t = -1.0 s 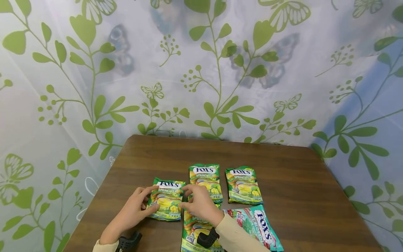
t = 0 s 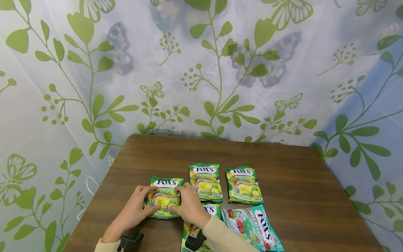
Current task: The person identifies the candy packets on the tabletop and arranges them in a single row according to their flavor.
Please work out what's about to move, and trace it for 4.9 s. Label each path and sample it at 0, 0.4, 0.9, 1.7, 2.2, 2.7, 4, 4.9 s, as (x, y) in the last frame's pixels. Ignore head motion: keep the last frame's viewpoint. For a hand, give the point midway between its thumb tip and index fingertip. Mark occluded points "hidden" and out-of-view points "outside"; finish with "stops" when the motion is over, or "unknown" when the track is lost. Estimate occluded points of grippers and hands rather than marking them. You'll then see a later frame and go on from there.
green Fox's Spring Tea candy packet: (164, 197) (161, 186) (152, 169) (145, 158) stops
left hand: (161, 197) (157, 185) (148, 169) (139, 157) (138, 157) (139, 157) (165, 177) (189, 187)
right hand: (173, 200) (170, 187) (161, 171) (155, 161) (155, 162) (154, 164) (178, 188) (207, 186)

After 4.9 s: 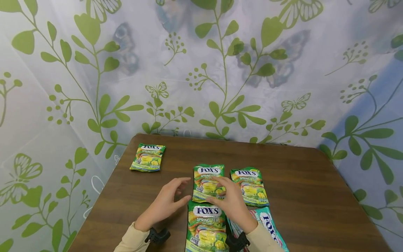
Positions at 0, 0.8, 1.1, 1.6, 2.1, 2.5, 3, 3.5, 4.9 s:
green Fox's Spring Tea candy packet: (208, 183) (208, 183) (209, 183) (210, 183) (209, 183) (208, 183) (199, 175) (188, 167) (182, 161)
left hand: (193, 188) (202, 187) (204, 187) (206, 187) (205, 185) (204, 184) (195, 176) (183, 166) (176, 159)
right hand: (211, 188) (221, 184) (220, 185) (220, 185) (219, 184) (217, 182) (207, 175) (196, 167) (189, 162)

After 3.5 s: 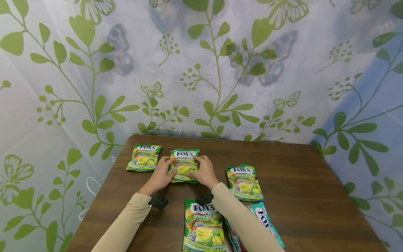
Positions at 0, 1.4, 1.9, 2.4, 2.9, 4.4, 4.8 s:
green Fox's Spring Tea candy packet: (184, 165) (178, 160) stops
left hand: (179, 165) (172, 158) (176, 161) (180, 164) (186, 177) (228, 189) (237, 187)
right hand: (192, 165) (185, 160) (186, 162) (191, 170) (195, 184) (248, 185) (256, 182)

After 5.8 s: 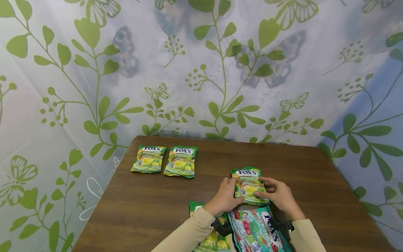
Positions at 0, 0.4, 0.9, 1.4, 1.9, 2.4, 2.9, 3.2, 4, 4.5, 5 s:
green Fox's Spring Tea candy packet: (249, 186) (250, 186) (250, 186) (245, 182) (234, 173) (222, 165) (218, 164) stops
left hand: (246, 188) (246, 189) (245, 188) (240, 183) (230, 174) (218, 166) (213, 165) (213, 165) (210, 163) (206, 167) (201, 186)
right hand: (261, 185) (260, 186) (259, 186) (255, 183) (244, 174) (232, 166) (226, 165) (225, 165) (226, 165) (227, 168) (227, 191)

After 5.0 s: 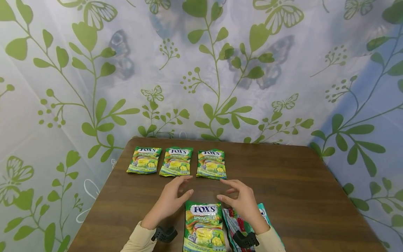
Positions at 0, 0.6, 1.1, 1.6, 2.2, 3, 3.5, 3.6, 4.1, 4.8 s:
green Fox's Spring Tea candy packet: (204, 228) (204, 228) (203, 228) (203, 228) (203, 227) (209, 218) (226, 200) (229, 196) (238, 182) (244, 168)
left hand: (196, 184) (193, 208) (194, 220) (198, 224) (198, 224) (206, 214) (220, 195) (223, 191) (232, 177) (239, 166)
right hand: (222, 188) (221, 214) (216, 227) (213, 229) (214, 228) (222, 217) (237, 200) (240, 196) (250, 181) (255, 167)

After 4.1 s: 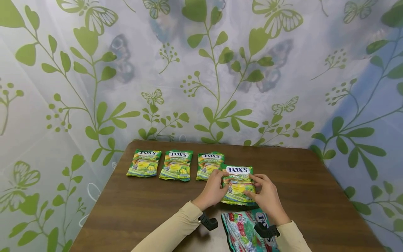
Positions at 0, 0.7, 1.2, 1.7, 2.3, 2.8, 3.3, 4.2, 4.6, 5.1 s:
green Fox's Spring Tea candy packet: (238, 185) (244, 171) stops
left hand: (232, 180) (239, 169) (240, 169) (240, 170) (239, 170) (240, 175) (237, 194) (226, 225) (228, 227) (232, 229)
right hand: (250, 184) (255, 170) (256, 169) (257, 171) (262, 176) (264, 185) (266, 198) (268, 218) (266, 222) (266, 223)

